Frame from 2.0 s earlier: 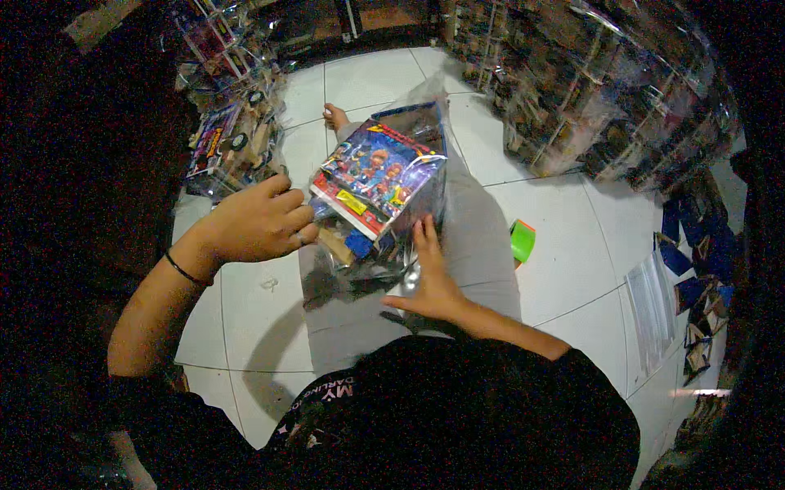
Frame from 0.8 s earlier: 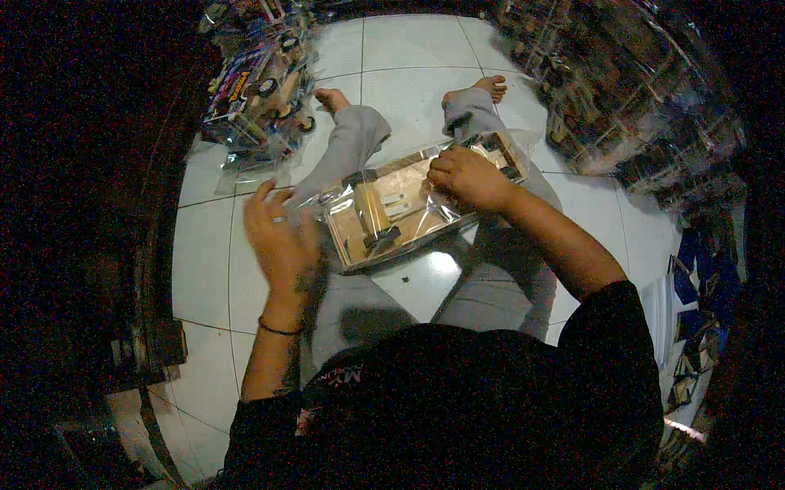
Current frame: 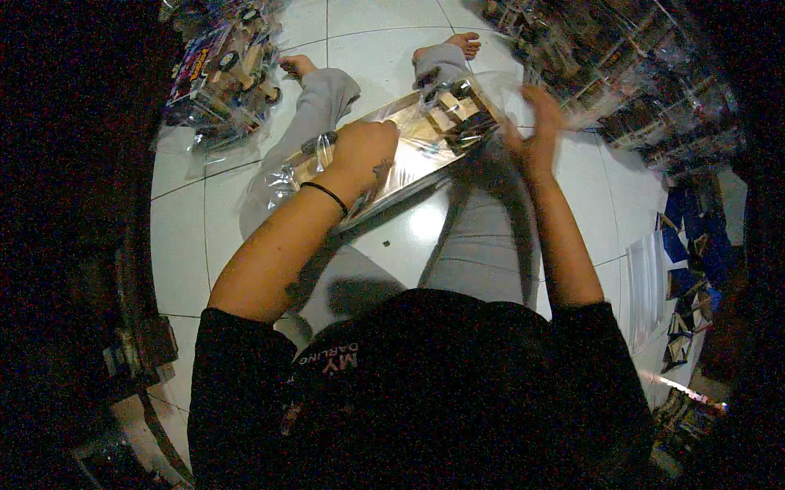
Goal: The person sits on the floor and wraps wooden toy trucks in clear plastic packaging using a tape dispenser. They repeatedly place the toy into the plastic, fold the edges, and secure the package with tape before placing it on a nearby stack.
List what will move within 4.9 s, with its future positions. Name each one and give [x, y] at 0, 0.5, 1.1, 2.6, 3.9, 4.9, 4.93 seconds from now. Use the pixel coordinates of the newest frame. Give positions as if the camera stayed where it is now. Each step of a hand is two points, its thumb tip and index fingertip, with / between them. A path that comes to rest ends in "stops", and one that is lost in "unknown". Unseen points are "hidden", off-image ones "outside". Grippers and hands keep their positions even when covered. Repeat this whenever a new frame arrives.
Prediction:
wooden toy truck in clear plastic bag: [399, 157] [399, 151] [400, 152] [410, 156] [433, 173] [438, 163] [439, 162]
green and orange tape dispenser: hidden [565, 183] [377, 85] [566, 195] [533, 194] stops
left hand: [385, 142]/[380, 139] [391, 141]/[385, 142] [401, 147]/[396, 146] [404, 115]/[404, 108] [406, 144]/[382, 122] [433, 276]/[467, 175] [434, 274]/[464, 171]
right hand: [507, 116]/[522, 87] [573, 188]/[577, 185] [398, 72]/[399, 60] [572, 206]/[577, 198] [407, 56]/[419, 41] [445, 239]/[426, 208] [467, 229]/[453, 198]

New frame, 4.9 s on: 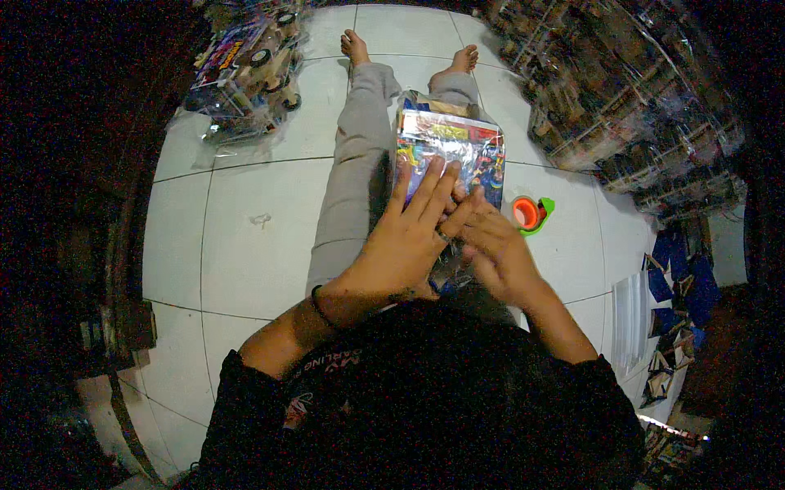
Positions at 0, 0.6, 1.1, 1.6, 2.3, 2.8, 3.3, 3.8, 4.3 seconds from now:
wooden toy truck in clear plastic bag: [449, 178] [447, 150] [471, 176] [451, 162] [462, 179] [449, 158] [433, 177] [424, 100] [458, 159]
green and orange tape dispenser: [531, 216] [546, 187] [402, 122] [559, 103] [444, 106] [542, 174] [520, 200] [528, 200] [528, 200]
left hand: [432, 283]/[472, 186] [450, 255]/[455, 150] [459, 260]/[461, 160] [450, 264]/[460, 171] [441, 274]/[447, 191] [434, 265]/[447, 173] [477, 176]/[474, 142] [438, 61]/[406, 57] [424, 171]/[378, 112]
right hand: [468, 242]/[457, 212] [552, 185]/[543, 179] [410, 114]/[377, 82] [580, 87]/[550, 38] [482, 123]/[435, 88] [573, 196]/[551, 181] [525, 199]/[530, 178] [516, 81]/[482, 64] [486, 73]/[506, 38]

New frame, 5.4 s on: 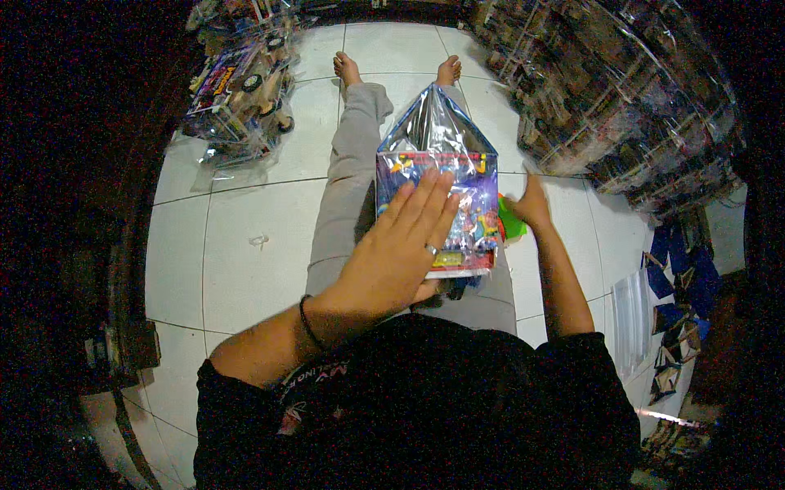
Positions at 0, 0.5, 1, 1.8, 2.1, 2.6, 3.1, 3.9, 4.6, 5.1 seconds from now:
wooden toy truck in clear plastic bag: [439, 190] [443, 183] [456, 203] [439, 195] [432, 188] [454, 174] [429, 176] [346, 153] [293, 165] [295, 167]
green and orange tape dispenser: [510, 220] [569, 126] [385, 156] [535, 189] [512, 215] [527, 237] stops
left hand: [433, 282]/[453, 195] [440, 271]/[451, 196] [438, 245]/[443, 191] [426, 277]/[435, 206] [441, 293]/[457, 215] [459, 145]/[466, 113] [406, 197]/[362, 123] [341, 204]/[323, 171] [280, 174]/[267, 170] [281, 140]/[280, 146]
right hand: [507, 192]/[524, 166] [581, 150]/[579, 134] [362, 165]/[327, 141] [567, 219]/[546, 201] [523, 227]/[519, 210] [502, 135]/[492, 127] [469, 95]/[426, 115] [349, 124]/[320, 96] [302, 122]/[299, 110] [304, 125]/[307, 113]

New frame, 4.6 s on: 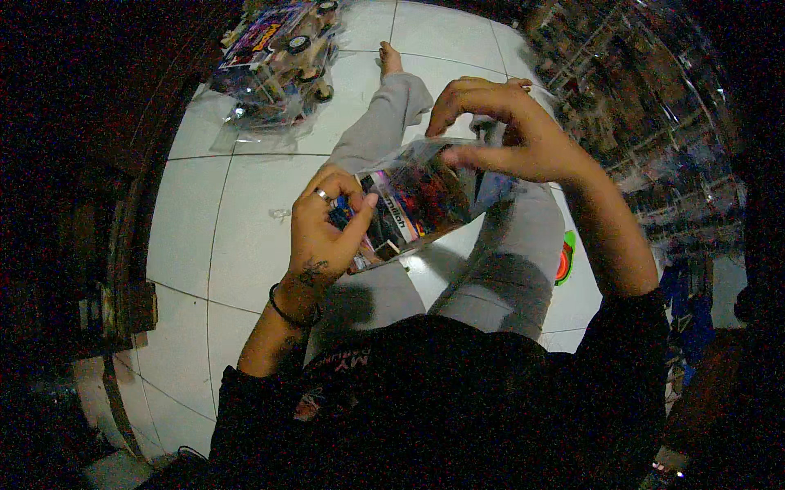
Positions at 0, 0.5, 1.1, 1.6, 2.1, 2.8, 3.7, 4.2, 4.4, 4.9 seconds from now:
wooden toy truck in clear plastic bag: [411, 202] [417, 208] [412, 210] [405, 222] [414, 236] [411, 240] [411, 232] [412, 232] [435, 229] [420, 231]
left hand: [379, 199]/[363, 193] [396, 165]/[390, 170] [398, 167]/[390, 163] [408, 169]/[403, 168] [416, 189]/[405, 180] [416, 190]/[409, 192] [396, 223]/[384, 207] [414, 190]/[410, 196] [420, 207]/[414, 196] [394, 237]/[383, 222]
right hand: [440, 158]/[435, 138] [438, 159]/[441, 143] [429, 168]/[435, 147] [438, 172]/[427, 149] [445, 188]/[439, 169] [453, 191]/[439, 174] [451, 195]/[440, 179] [455, 201]/[437, 182] [463, 194]/[448, 178] [460, 201]/[449, 186]

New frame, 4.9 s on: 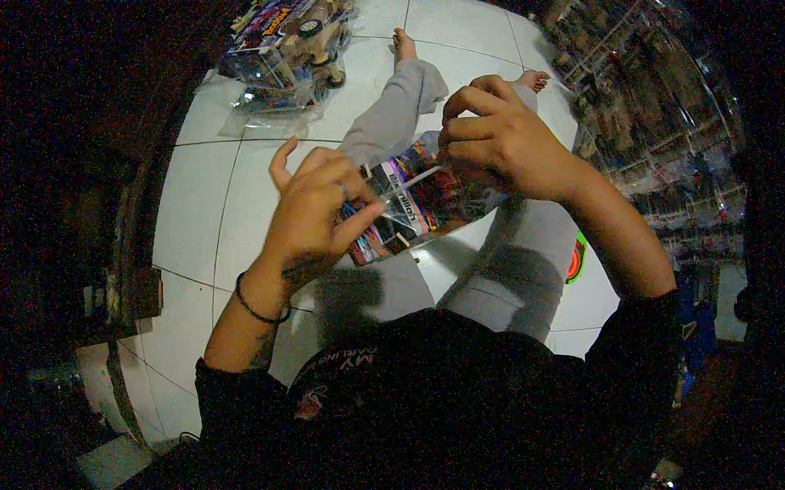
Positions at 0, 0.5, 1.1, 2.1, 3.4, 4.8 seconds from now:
wooden toy truck in clear plastic bag: [420, 200] [435, 204] [442, 203] [429, 206] [441, 206] [420, 199]
left hand: [391, 204]/[382, 188] [428, 176]/[420, 167] [426, 185]/[419, 176] [426, 172]/[418, 170] [424, 192]/[414, 176] [386, 209]/[372, 187]

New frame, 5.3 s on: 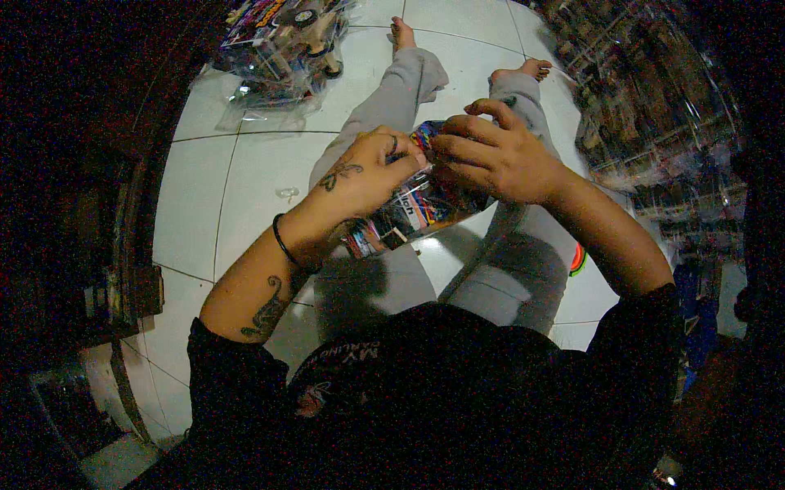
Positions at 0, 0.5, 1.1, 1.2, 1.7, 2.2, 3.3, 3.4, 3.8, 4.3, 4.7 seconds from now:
wooden toy truck in clear plastic bag: [423, 194] [433, 176] [419, 185] [414, 173] [415, 166] [433, 158] [423, 163] [423, 161] [408, 176] [412, 159] [414, 147]
green and orange tape dispenser: [578, 258] [578, 258] [578, 258] [578, 258] [578, 258] [578, 258] [370, 113] [374, 112] [358, 163] [470, 283] [434, 235]
left hand: [421, 160]/[416, 166] [419, 177]/[411, 173] [387, 205]/[383, 200] [385, 198]/[381, 194] [387, 197]/[384, 187] [417, 240]/[407, 180] [409, 221]/[405, 181] [407, 221]/[407, 183] [397, 218]/[398, 193] [403, 212]/[399, 173] [386, 202]/[386, 159]
right hand: [461, 176]/[443, 159] [477, 150]/[464, 136] [466, 184]/[440, 158] [432, 221]/[408, 190] [433, 220]/[403, 193] [437, 223]/[419, 193] [386, 72]/[383, 63] [383, 64]/[377, 58] [421, 125]/[416, 92] [482, 314]/[496, 262] [443, 242]/[440, 204]

